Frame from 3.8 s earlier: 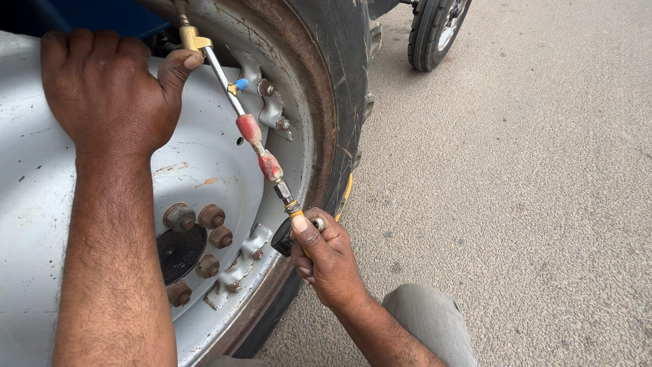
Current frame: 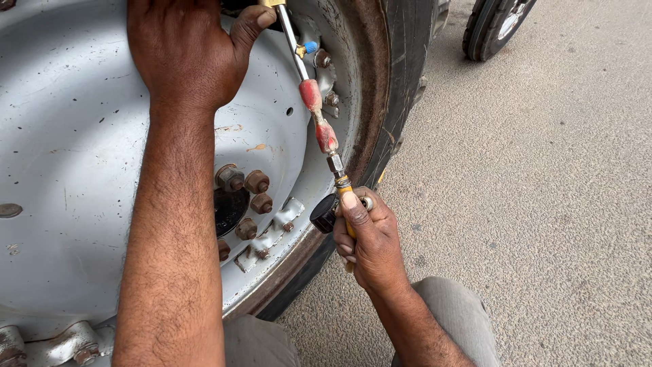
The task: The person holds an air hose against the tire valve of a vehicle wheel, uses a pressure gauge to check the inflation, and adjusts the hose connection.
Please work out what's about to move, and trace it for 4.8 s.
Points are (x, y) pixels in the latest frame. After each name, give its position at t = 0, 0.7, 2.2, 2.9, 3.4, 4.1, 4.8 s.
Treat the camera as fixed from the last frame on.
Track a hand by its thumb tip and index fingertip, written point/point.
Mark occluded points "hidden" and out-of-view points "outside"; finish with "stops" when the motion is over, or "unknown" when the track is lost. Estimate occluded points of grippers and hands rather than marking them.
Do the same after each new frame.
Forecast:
left hand: (263, 30)/outside (254, 38)/(204, 21) (257, 35)/(203, 26) (255, 36)/(205, 27) (260, 33)/(205, 31) (249, 41)/(200, 25) (250, 41)/(201, 32)

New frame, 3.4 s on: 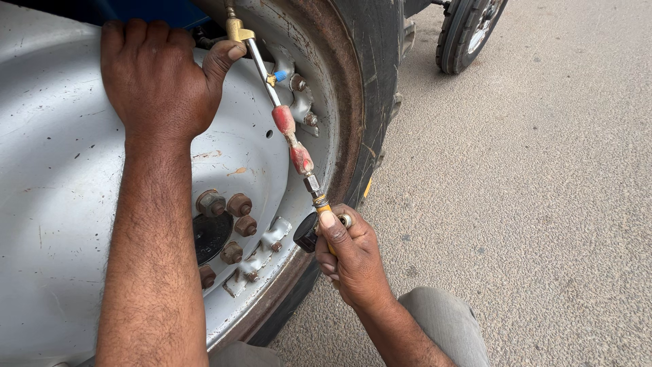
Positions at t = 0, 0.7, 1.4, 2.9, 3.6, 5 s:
left hand: (230, 62)/(178, 62) (220, 69)/(173, 57) (221, 69)/(174, 63) (221, 68)/(173, 56) (221, 67)/(174, 55) (212, 66)/(172, 56)

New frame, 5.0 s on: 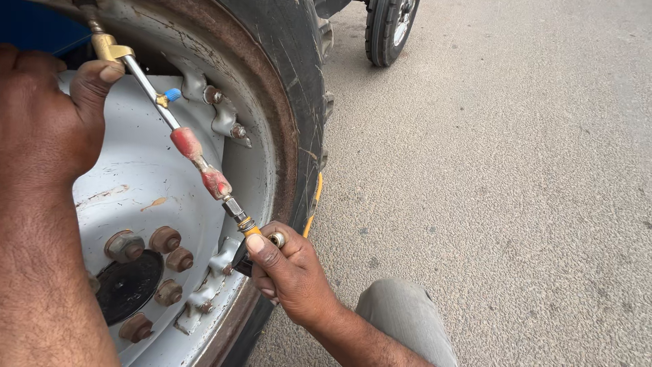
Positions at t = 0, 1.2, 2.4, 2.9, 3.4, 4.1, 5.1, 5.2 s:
yellow air hose with inflator chuck: (201, 164) (209, 163) (207, 163) (220, 172) (208, 157) (208, 173) (191, 175) (190, 174)
black dial pressure gauge: (243, 258) (245, 255) (235, 255) (230, 241) (229, 244) (276, 252) (330, 306) (333, 307)
right hand: (257, 238)/(258, 254) (261, 237)/(262, 255) (256, 231)/(256, 246) (253, 218)/(251, 229) (254, 229)/(250, 241) (278, 222)/(260, 241) (305, 274)/(312, 283) (306, 276)/(313, 286)

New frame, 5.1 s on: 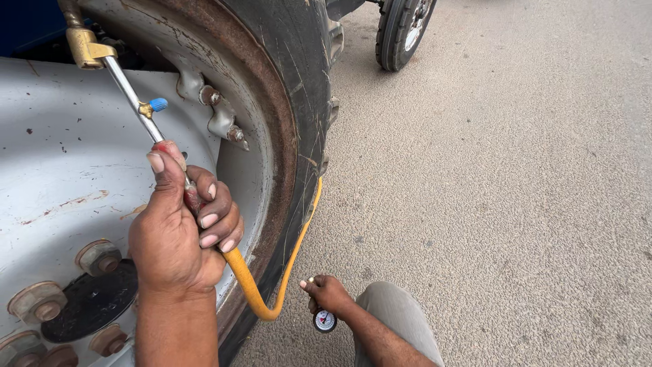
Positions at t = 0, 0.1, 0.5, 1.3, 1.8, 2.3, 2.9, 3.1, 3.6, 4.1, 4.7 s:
yellow air hose with inflator chuck: (187, 187) (187, 186) (192, 184) (195, 181) (203, 179) (200, 178) (198, 178) (197, 178) (167, 216) (60, 276) (58, 276)
black dial pressure gauge: (325, 320) (328, 321) (314, 276) (250, 278) (253, 277) (248, 273) (249, 274) (248, 273) (225, 264) (57, 149) outside
left hand: (144, 156)/(198, 187) (143, 153)/(203, 191) (153, 149)/(208, 187) (156, 152)/(213, 190) (166, 154)/(219, 189) (163, 153)/(219, 191) (155, 155)/(213, 188) (152, 154)/(211, 188) (134, 175)/(191, 200) (67, 211)/(75, 233) (54, 210)/(72, 227)
right hand: (302, 284)/(308, 294) (302, 286)/(309, 297) (293, 257)/(299, 255) (261, 250)/(246, 254) (265, 251)/(251, 255) (261, 250)/(250, 256) (258, 248)/(246, 257) (257, 249)/(246, 257) (230, 252)/(229, 248) (82, 51)/(86, 94) (54, 21)/(44, 63)

